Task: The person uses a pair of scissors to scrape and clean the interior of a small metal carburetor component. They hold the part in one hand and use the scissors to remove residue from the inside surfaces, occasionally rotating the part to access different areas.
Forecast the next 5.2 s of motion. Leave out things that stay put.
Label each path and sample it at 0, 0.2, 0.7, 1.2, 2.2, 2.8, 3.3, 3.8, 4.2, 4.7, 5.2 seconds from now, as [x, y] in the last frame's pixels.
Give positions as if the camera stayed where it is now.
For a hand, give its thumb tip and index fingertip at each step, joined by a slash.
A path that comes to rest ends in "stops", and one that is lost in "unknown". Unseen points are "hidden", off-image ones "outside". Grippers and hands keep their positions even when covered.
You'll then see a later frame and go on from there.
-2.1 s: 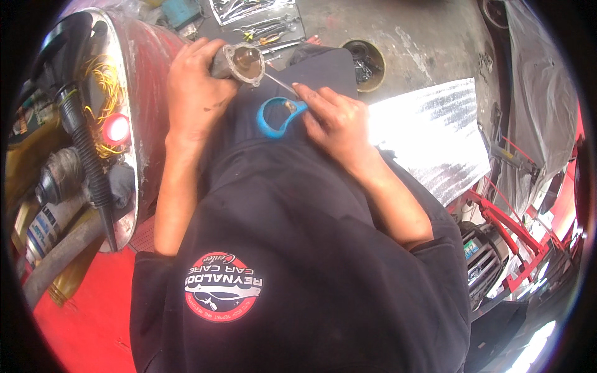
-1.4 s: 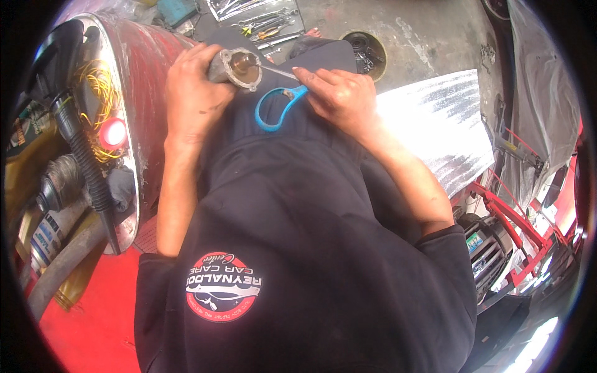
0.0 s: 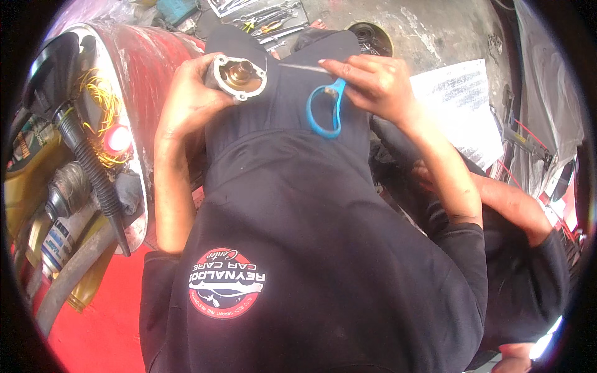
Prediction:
metal carburetor component: [238, 76] [243, 79] [254, 89] [259, 84] [265, 84] [260, 93] [253, 90] [274, 73] [290, 72] [257, 84] [268, 96]
blue-handled scissors: [340, 80] [329, 95] [334, 67] [314, 70] [328, 34] [379, 1] [386, 2] [359, 91] [360, 103] [357, 84] [362, 83]
left hand: [238, 95]/[239, 70] [243, 98]/[244, 73] [251, 112]/[258, 85] [259, 100]/[253, 82] [265, 96]/[258, 82] [268, 102]/[261, 84] [265, 94]/[253, 77] [288, 75]/[270, 56] [301, 75]/[284, 53] [263, 86]/[244, 57] [269, 99]/[246, 68]
right hand: [346, 83]/[321, 63] [332, 99]/[310, 79] [339, 71]/[319, 51] [282, 79]/[286, 83] [295, 39]/[300, 37] outside [361, 1]/outside [345, 86]/[340, 59] [367, 95]/[334, 66] [335, 58]/[295, 42] [329, 48]/[287, 46]

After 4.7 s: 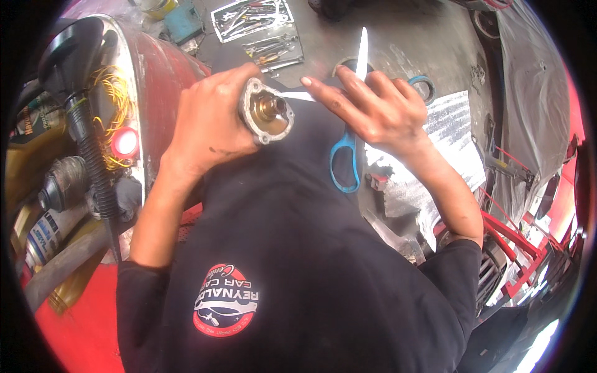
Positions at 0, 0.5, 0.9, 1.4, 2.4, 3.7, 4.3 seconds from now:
metal carburetor component: [266, 111] [276, 122] [258, 122] [245, 112] [262, 131] [269, 152] [261, 155]
blue-handled scissors: [353, 117] [358, 116] [366, 106] [354, 107] [367, 127] [366, 127] [367, 133]
left hand: [271, 113]/[257, 84] [276, 125]/[260, 95] [263, 118]/[238, 91] [253, 122]/[238, 97] [267, 138]/[259, 108] [270, 150]/[261, 123] [263, 155]/[254, 129]
right hand: [335, 93]/[305, 77] [332, 84]/[300, 79] [345, 86]/[306, 78] [355, 105]/[325, 66] [380, 142]/[346, 131] [388, 148]/[336, 131] [377, 147]/[341, 138]

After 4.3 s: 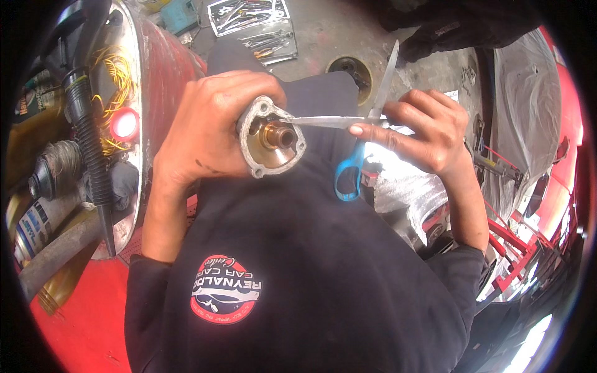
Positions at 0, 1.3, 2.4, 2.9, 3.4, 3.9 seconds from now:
metal carburetor component: [271, 137] [277, 140] [277, 136] [277, 157] [278, 162] [283, 137]
blue-handled scissors: [374, 119] [379, 124] [361, 118] [366, 123] [354, 124] [393, 125]
left hand: [271, 138]/[266, 110] [275, 136]/[275, 111] [269, 135]/[269, 109] [268, 161]/[281, 123] [271, 179]/[273, 144] [286, 153]/[280, 124]
right hand: [382, 134]/[351, 123] [394, 137]/[359, 127] [383, 140]/[342, 120] [373, 130]/[360, 122] [370, 132]/[336, 130] [371, 102]/[367, 69]

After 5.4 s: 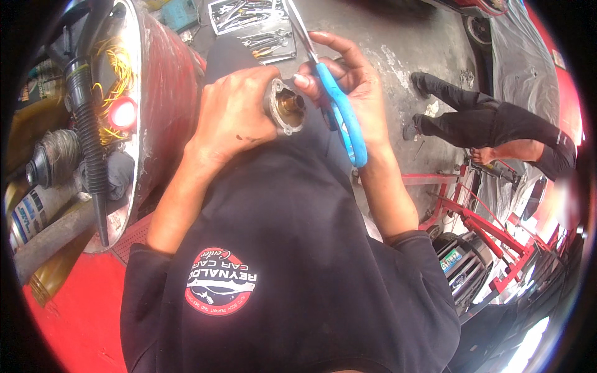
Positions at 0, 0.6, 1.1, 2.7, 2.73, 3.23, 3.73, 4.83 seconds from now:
metal carburetor component: [285, 106] [273, 105] [261, 99] [254, 107] [253, 106] [253, 108] [248, 100] [239, 99]
blue-handled scissors: [321, 71] [422, 45] [360, 110] [358, 125] [358, 124] [358, 131] [361, 106] [350, 144]
left hand: [285, 108]/[272, 79] [283, 110]/[262, 89] [281, 102]/[252, 83] [279, 106]/[260, 90] [278, 105]/[259, 89] [277, 136]/[269, 79] [280, 113]/[287, 44] [285, 96]/[278, 43]
right hand: [295, 81]/[311, 36] [400, 24]/[414, 16] [342, 109]/[336, 81] [340, 121]/[327, 104] [340, 120]/[326, 102] [339, 124]/[327, 109] [343, 97]/[339, 78] [324, 136]/[318, 115]

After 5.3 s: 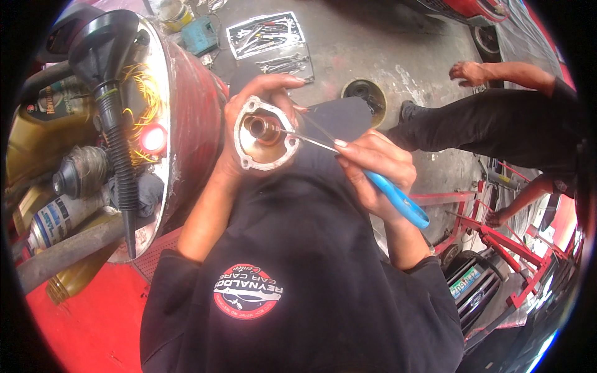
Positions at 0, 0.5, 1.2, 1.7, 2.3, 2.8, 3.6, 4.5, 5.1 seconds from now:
metal carburetor component: [265, 133] [266, 134] [271, 135] [270, 142] [296, 125] [297, 104] [292, 96] [291, 93] [291, 100]
blue-handled scissors: [358, 164] [358, 163] [367, 142] [351, 140] [369, 126] [370, 125] [380, 125] [363, 130] [345, 140]
left hand: [307, 127]/[300, 81] [306, 129]/[302, 82] [309, 125]/[307, 66] [313, 136]/[310, 68] [317, 132]/[313, 95] [299, 105]/[306, 97] [282, 91]/[301, 76] [308, 94]/[308, 81] [286, 88]/[289, 75]
right hand: [336, 160]/[334, 143] [336, 158]/[332, 140] [348, 132]/[345, 111] [336, 138]/[329, 115] [359, 121]/[357, 108] [362, 116]/[359, 108] [374, 116]/[371, 109] [349, 123]/[355, 106] [338, 129]/[337, 103]

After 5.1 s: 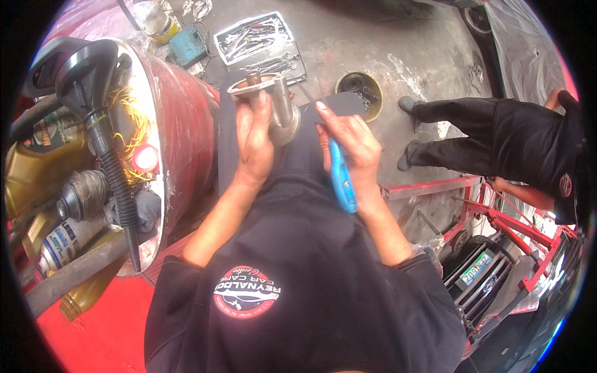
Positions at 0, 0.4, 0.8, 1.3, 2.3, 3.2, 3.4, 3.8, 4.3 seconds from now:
metal carburetor component: [274, 104] [255, 98] [254, 102] [251, 104] [247, 112] stops
blue-handled scissors: [332, 140] [308, 147] [310, 150] [313, 153] [310, 157] [311, 163] [311, 163] [312, 165] [317, 168]
left hand: [266, 94]/[270, 80] [270, 96]/[260, 80] [279, 100]/[265, 85] [284, 104]/[262, 83] [281, 114]/[265, 89] [276, 118]/[262, 87] [276, 119]/[263, 87] [277, 120]/[264, 91] [285, 125]/[265, 94]
right hand: [324, 129]/[319, 103] [308, 148]/[292, 113] [309, 149]/[292, 117] [308, 151]/[294, 119] [302, 155]/[292, 124] [299, 159]/[290, 130] [301, 158]/[291, 129] [300, 157]/[291, 130] [300, 156]/[291, 134]

